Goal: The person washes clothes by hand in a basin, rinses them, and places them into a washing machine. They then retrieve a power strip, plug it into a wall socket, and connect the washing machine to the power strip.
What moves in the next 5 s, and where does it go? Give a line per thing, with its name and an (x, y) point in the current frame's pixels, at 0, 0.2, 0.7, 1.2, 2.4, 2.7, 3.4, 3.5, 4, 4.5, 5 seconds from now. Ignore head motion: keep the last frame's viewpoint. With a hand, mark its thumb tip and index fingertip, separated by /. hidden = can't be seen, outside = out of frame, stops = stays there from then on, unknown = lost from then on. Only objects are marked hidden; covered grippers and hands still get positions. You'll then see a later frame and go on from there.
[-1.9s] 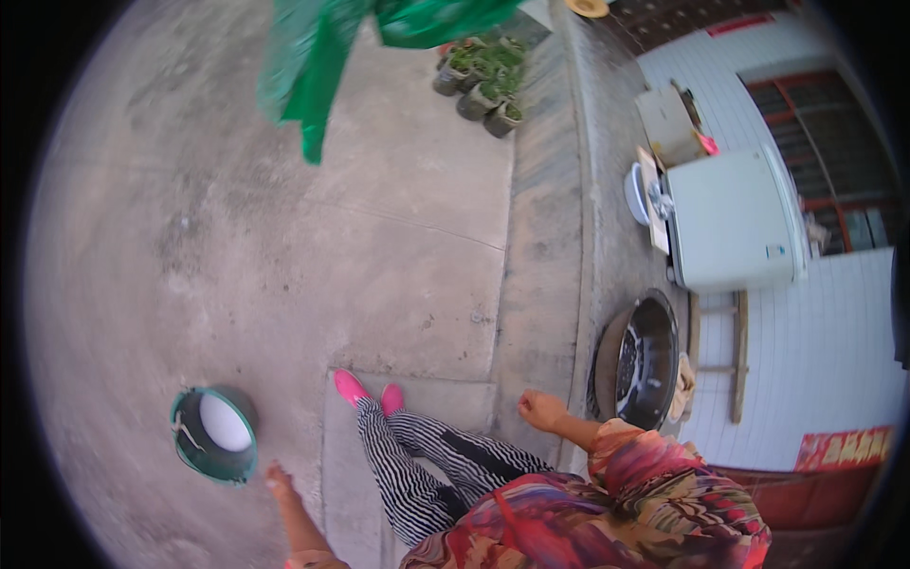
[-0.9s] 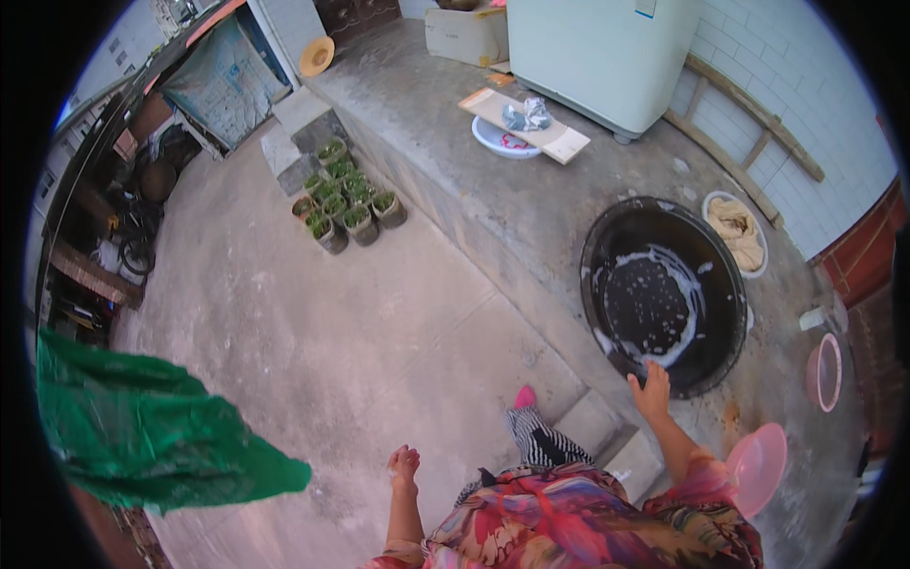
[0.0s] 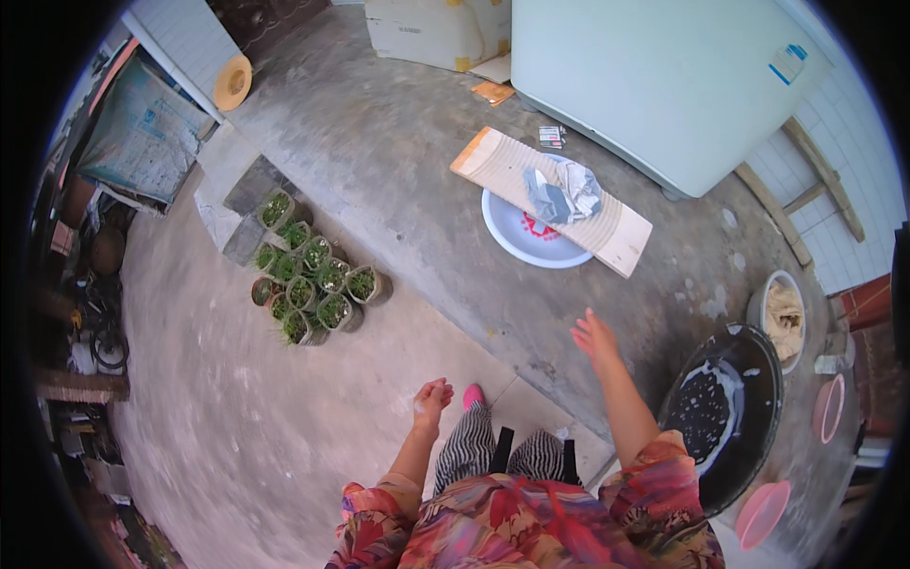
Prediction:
light blue plastic basin: (540, 223) (540, 223) (533, 228) (520, 300) outside (704, 555) (733, 519) (742, 515) (736, 509) (750, 508) (750, 508)
wooden washboard: (552, 199) (552, 199) (547, 205) (541, 289) (714, 564) (720, 547) (739, 512) (748, 508) (742, 503) (755, 508) (755, 508)
blue and white cloth: (563, 192) (563, 192) (557, 194) (553, 278) outside outside (764, 529) (772, 525) (765, 523) (781, 519) (801, 531)
left hand: (440, 383)/(445, 382) (421, 357)/(426, 357) (458, 298)/(456, 300) (465, 321)/(470, 293) (677, 557)/(688, 542) (700, 536)/(704, 523) (730, 499)/(732, 491) (739, 498)/(742, 490) (741, 490)/(744, 480) (757, 509)/(763, 498) (791, 518)/(788, 528)
right hand: (589, 312)/(587, 316) (568, 272)/(565, 280) (557, 273)/(553, 274) (534, 351)/(533, 350) outside outside (720, 548)/(721, 544) (727, 546)/(727, 543) (724, 535)/(721, 533) (756, 536)/(754, 540) (783, 538)/(778, 539)

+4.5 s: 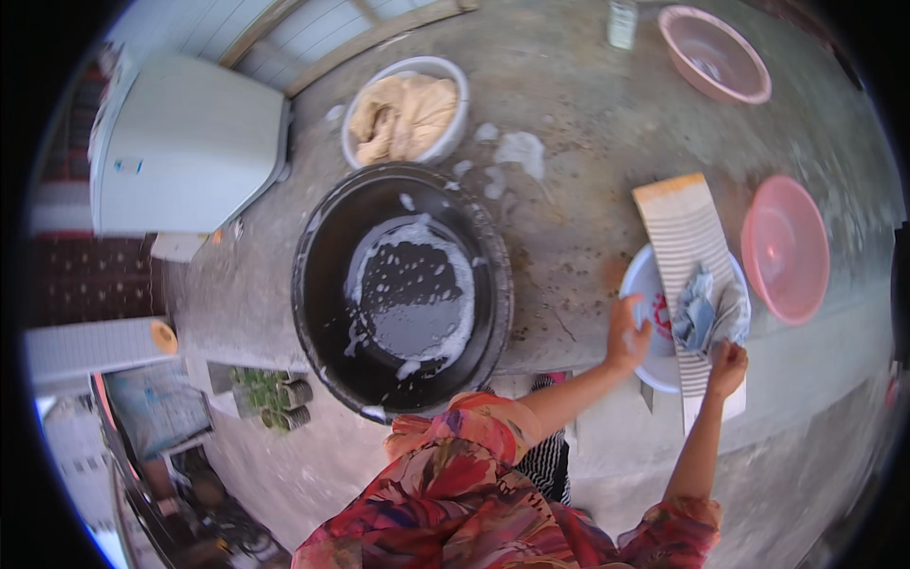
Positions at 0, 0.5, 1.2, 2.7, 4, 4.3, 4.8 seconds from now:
blue and white cloth: (711, 310) (531, 397) (366, 486) (697, 315) hidden hidden hidden
left hand: (646, 320)/(639, 296) (575, 364)/(614, 380) (360, 446)/(333, 416) (445, 438)/(454, 430) (293, 508)/(297, 503) (294, 525)/(299, 522) (243, 511)/(246, 508)
right hand: (730, 343)/(737, 347) (586, 422)/(577, 425) (392, 478)/(358, 473) (704, 286)/(726, 262) (258, 420)/(267, 423) (248, 451)/(254, 450) (235, 443)/(238, 442)

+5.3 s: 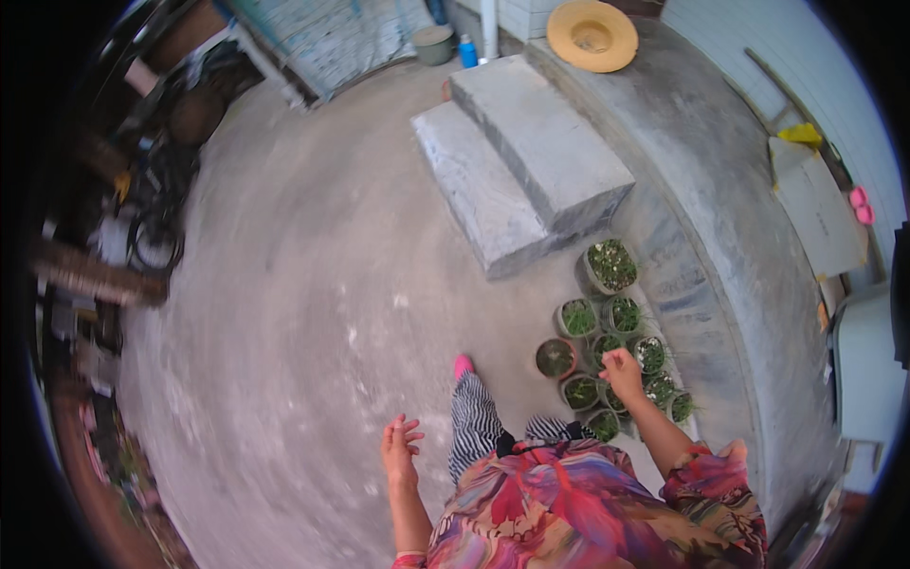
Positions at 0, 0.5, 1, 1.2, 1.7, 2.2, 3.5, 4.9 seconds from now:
orange packet: (823, 319) (823, 319) (823, 319) (823, 319) (823, 319) (823, 319) (823, 319) (812, 411)
white printed packet: (827, 374) (827, 374) (827, 374) (827, 374) (827, 374) (827, 374) (827, 374) (790, 445)
left hand: (402, 421)/(407, 416) (451, 145)/(456, 153) (534, 33)/(534, 46) (563, 1)/(563, 14) outside/(671, 2) (803, 52)/(799, 61) (878, 313)/(871, 315) (797, 403)/(794, 408)
right hand: (608, 357)/(608, 361) (600, 251)/(600, 257) (627, 138)/(628, 150) (639, 106)/(638, 118) (691, 82)/(688, 90) (811, 122)/(808, 130) (890, 348)/(886, 356) (789, 431)/(792, 441)

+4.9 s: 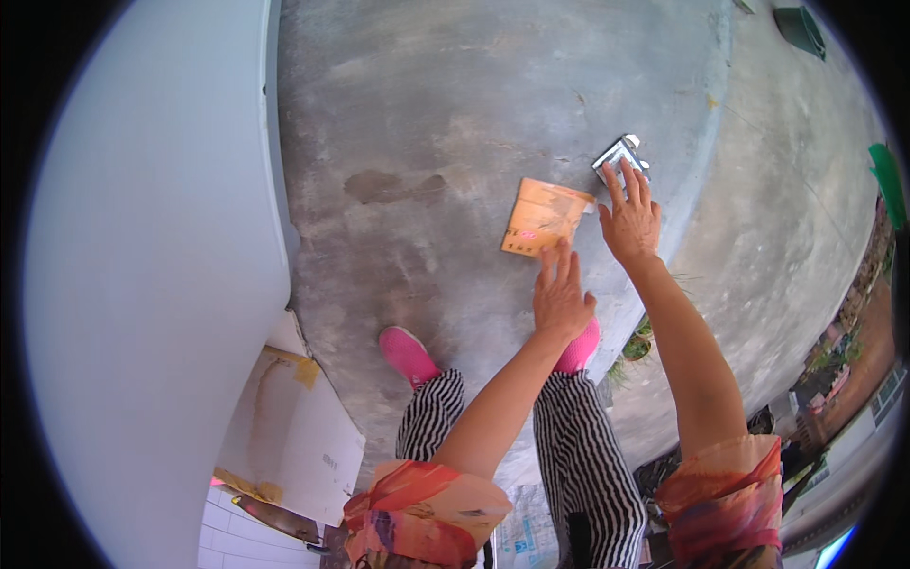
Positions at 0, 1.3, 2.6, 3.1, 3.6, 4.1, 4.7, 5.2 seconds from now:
white twin-tub washing machine: (156, 270) (156, 270) (156, 270) (156, 270) (156, 270) (156, 270) (99, 153) (113, 121)
orange packet: (545, 219) (569, 197) stops
white printed packet: (619, 161) (657, 160) stops

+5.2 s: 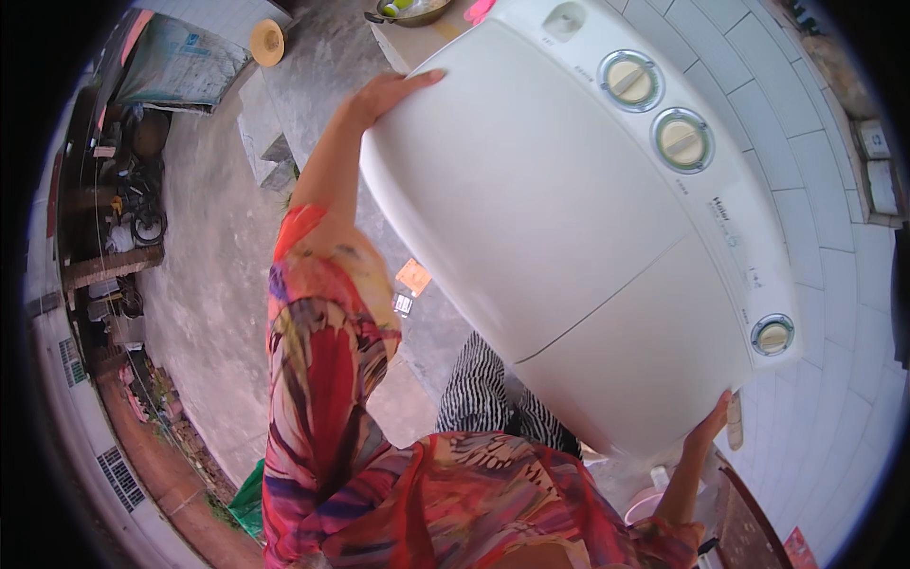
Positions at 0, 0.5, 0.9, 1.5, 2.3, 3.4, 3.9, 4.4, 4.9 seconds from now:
white twin-tub washing machine: (576, 235) (549, 285) (510, 290) (505, 238) (506, 239) (517, 252) (519, 244) (525, 270) (531, 268)
left hand: (438, 79)/(420, 92) (337, 225)/(336, 224) (299, 309)/(308, 307) (312, 318)/(318, 317) (316, 301)/(327, 310) (330, 332)/(343, 338) (326, 328)/(344, 340) (319, 325)/(333, 333) (322, 323)/(330, 331)
right hand: (727, 393)/(717, 382) (724, 374)/(719, 368) (722, 293)/(720, 291) (713, 176)/(710, 192) (716, 175)/(723, 198) (717, 160)/(721, 185) (719, 155)/(717, 177) (725, 177)/(722, 194) (728, 176)/(722, 192)

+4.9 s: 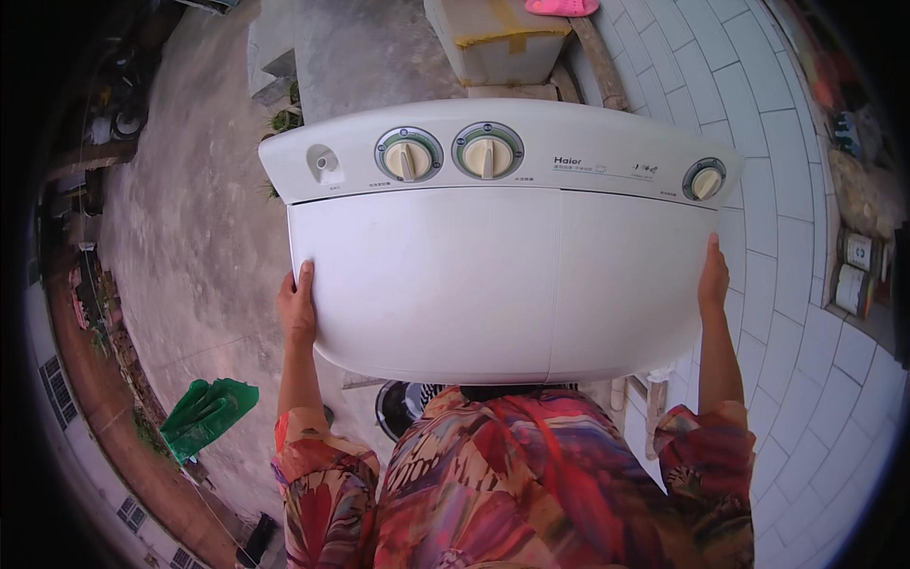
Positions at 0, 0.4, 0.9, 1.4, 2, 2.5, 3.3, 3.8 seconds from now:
white twin-tub washing machine: (505, 249) (511, 237) (529, 199) (546, 221) stops
orange packet: hidden hidden hidden (381, 223) (381, 223) (383, 220) (397, 194) (416, 190)
white printed packet: hidden hidden hidden (370, 243) (370, 243) (370, 243) (389, 231) (400, 230)
left hand: (308, 262)/(310, 269) (310, 261)/(314, 270) (267, 272)/(293, 266) (320, 323)/(326, 317) (328, 313)/(332, 311) (367, 255)/(361, 254) (389, 240)/(385, 236) (399, 238)/(396, 233)
right hand: (714, 238)/(703, 246) (717, 235)/(702, 242) (716, 230)/(740, 226) (248, 270)/(233, 255) (330, 218)/(330, 209) (385, 213)/(378, 208) (394, 182)/(391, 180) (413, 173)/(411, 171)

